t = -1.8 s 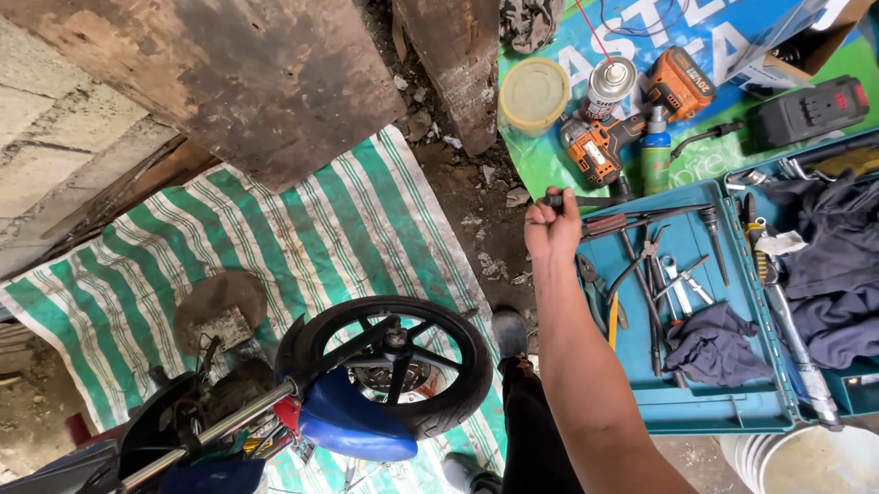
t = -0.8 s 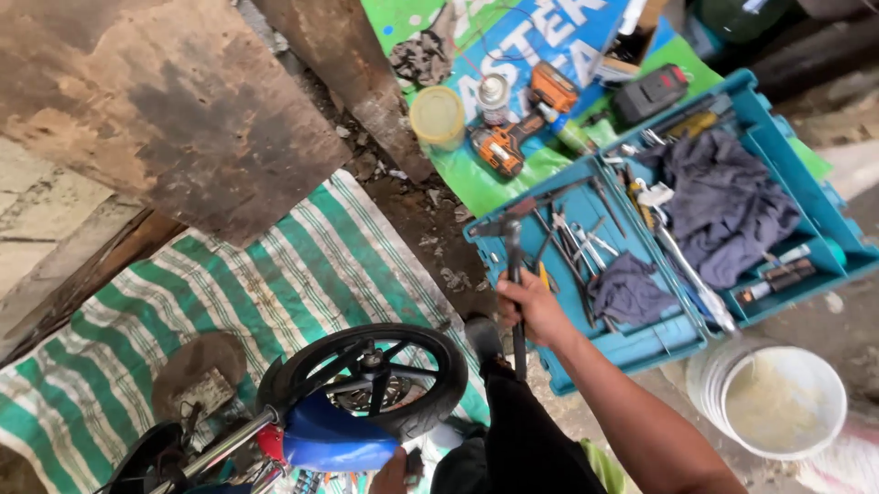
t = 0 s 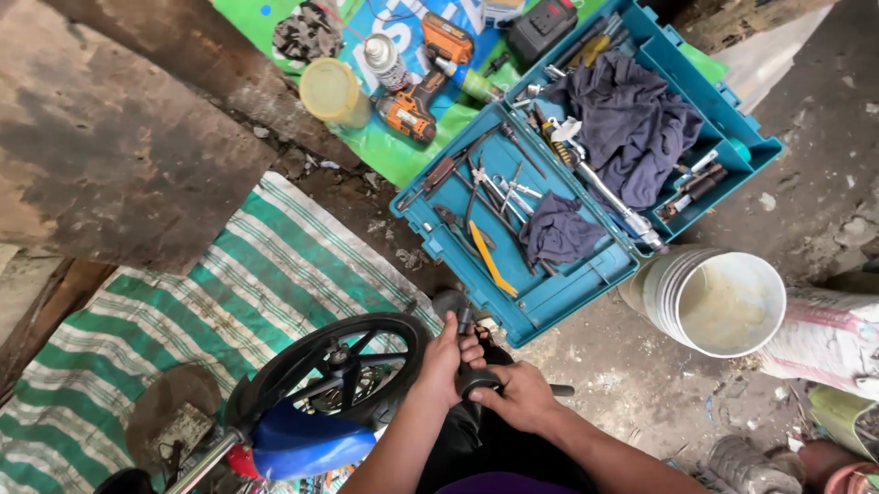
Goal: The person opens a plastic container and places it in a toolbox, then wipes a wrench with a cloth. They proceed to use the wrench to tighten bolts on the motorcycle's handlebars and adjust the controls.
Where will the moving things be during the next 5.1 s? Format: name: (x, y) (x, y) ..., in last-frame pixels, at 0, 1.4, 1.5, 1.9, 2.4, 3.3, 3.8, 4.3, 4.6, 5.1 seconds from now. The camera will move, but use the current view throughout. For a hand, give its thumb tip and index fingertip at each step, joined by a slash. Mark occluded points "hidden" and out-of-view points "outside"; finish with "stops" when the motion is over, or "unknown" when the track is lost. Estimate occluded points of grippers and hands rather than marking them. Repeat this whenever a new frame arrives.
black ratchet wrench: (505, 384) outside outside outside outside outside outside outside outside outside
left hand: (451, 311)/(470, 332) outside outside outside outside outside outside outside outside outside
right hand: (472, 395)/(483, 393) outside outside outside outside outside outside outside outside outside

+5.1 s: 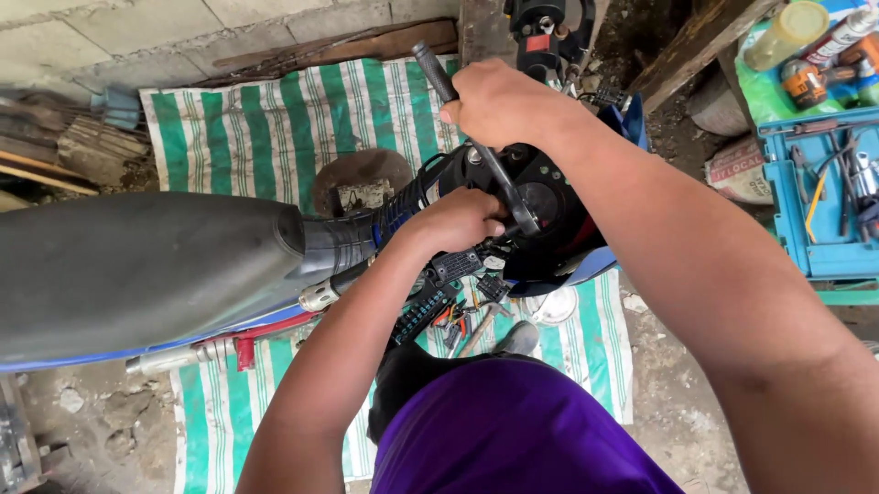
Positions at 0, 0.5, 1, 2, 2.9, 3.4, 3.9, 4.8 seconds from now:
black ratchet wrench: (481, 144) (496, 152) (512, 148) (486, 150) (486, 150) (490, 154) (742, 290) (610, 364)
left hand: (503, 228)/(500, 237) (501, 230)/(500, 239) (497, 230)/(507, 234) (427, 218)/(437, 216) (451, 289)/(423, 232) (392, 266)/(389, 214) (376, 234)/(383, 210) (427, 228)/(433, 221)
right hand: (443, 115)/(468, 124) (473, 122)/(471, 122) (504, 123)/(501, 126) (473, 129)/(472, 129) (465, 134)/(460, 126) (462, 143)/(459, 127) (709, 129)/(707, 158) (579, 358)/(568, 362)

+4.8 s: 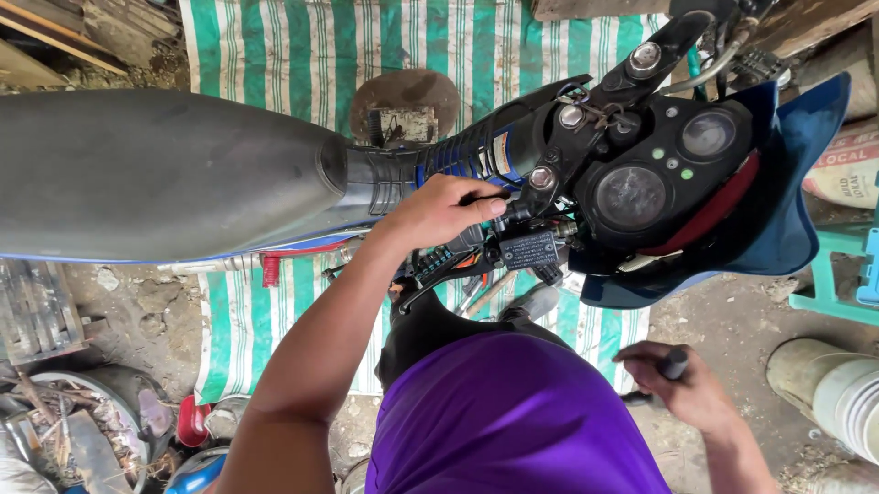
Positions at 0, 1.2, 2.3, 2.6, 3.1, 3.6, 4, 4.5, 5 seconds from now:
black ratchet wrench: (661, 377) (541, 324) (869, 462) (853, 245) (727, 244) (738, 234) outside (611, 403) (685, 404)
motorcycle handlebar assembly with gauges and blue fairing: (622, 126) (616, 100) (619, 89) (625, 91) (620, 91) (616, 95) (611, 75) (596, 43) (592, 25)
left hand: (503, 207)/(503, 192) (516, 243)/(516, 226) (540, 223)/(539, 230) (550, 228)/(546, 226) (551, 231)/(544, 230) (527, 199)/(538, 212) (545, 187)/(554, 209) (614, 166)/(621, 178) (679, 110)/(683, 134)
right hand: (627, 364)/(613, 364) (535, 301)/(529, 286) outside (869, 229)/(787, 255) (716, 227)/(680, 253) (735, 204)/(694, 230) outside (546, 360)/(676, 369) (688, 336)/(734, 350)

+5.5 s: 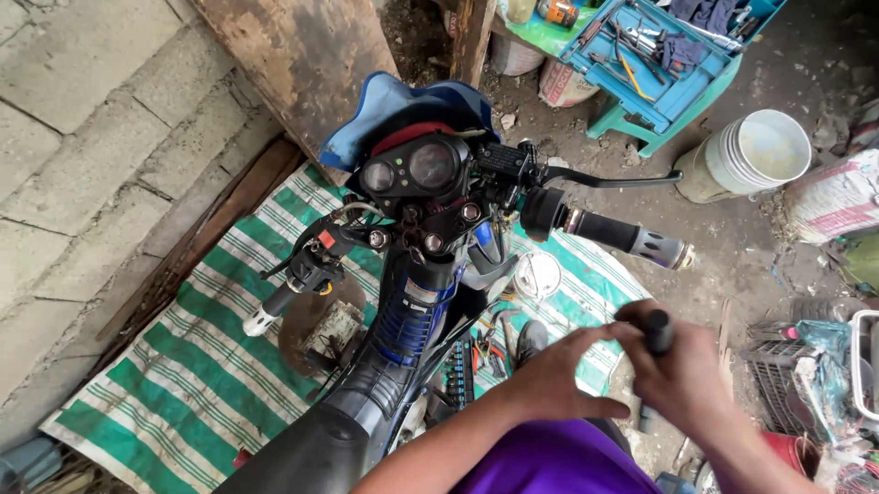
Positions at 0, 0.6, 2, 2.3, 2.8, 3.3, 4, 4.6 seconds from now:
black ratchet wrench: (654, 364) (257, 329) (266, 197) stops
motorcycle handlebar assembly with gauges and blue fairing: (413, 213) (414, 211) (431, 211) stops
left hand: (619, 406)/(611, 330) (314, 321)/(311, 292) (289, 233)/(291, 186) stops
right hand: (615, 329)/(613, 326) (572, 250)/(604, 167) (568, 332)/(620, 284) (574, 327)/(611, 280) (571, 327)/(611, 288) (568, 328)/(607, 301) (562, 319)/(609, 275) (561, 320)/(604, 293)

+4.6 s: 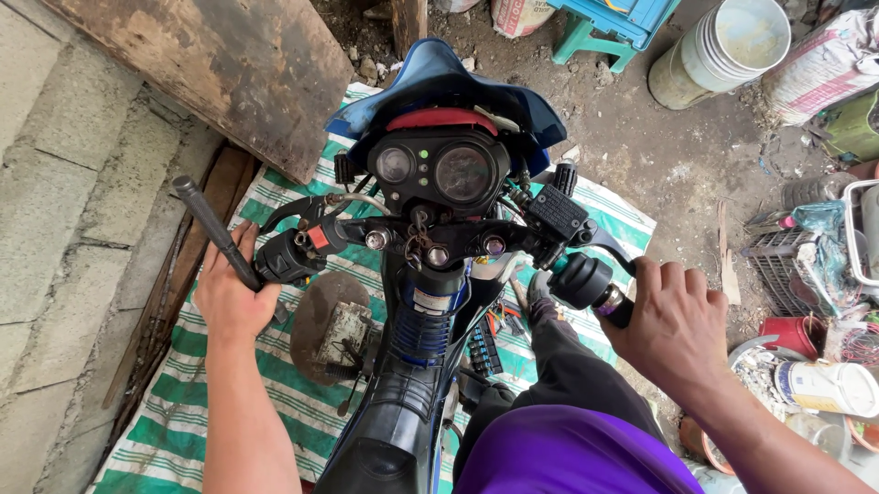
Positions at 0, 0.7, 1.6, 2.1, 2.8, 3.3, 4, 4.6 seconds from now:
black ratchet wrench: (232, 251) (235, 252) (243, 262) (240, 258) (241, 260) (242, 261) (242, 260) (260, 300)
left hand: (271, 275)/(255, 227) (269, 275)/(255, 226) (266, 274)/(252, 231) (266, 273)/(252, 230) (268, 270)/(252, 230) (265, 273)/(252, 229) (272, 268)/(256, 233) (282, 323)/(243, 270)
right hand: (601, 312)/(642, 272) (603, 312)/(643, 255) (589, 305)/(650, 240) (598, 302)/(646, 245) (594, 305)/(641, 252) (595, 307)/(639, 265) (602, 308)/(646, 247) (590, 314)/(636, 236)

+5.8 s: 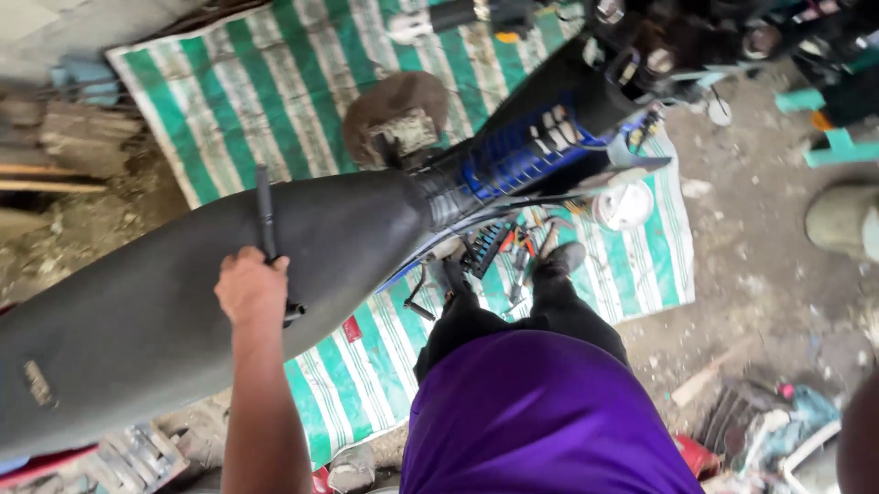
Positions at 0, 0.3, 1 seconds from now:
black ratchet wrench: (271, 250) (274, 251) (316, 255)
left hand: (282, 259)/(261, 266) (287, 265)/(256, 262) (450, 224)/(434, 196)

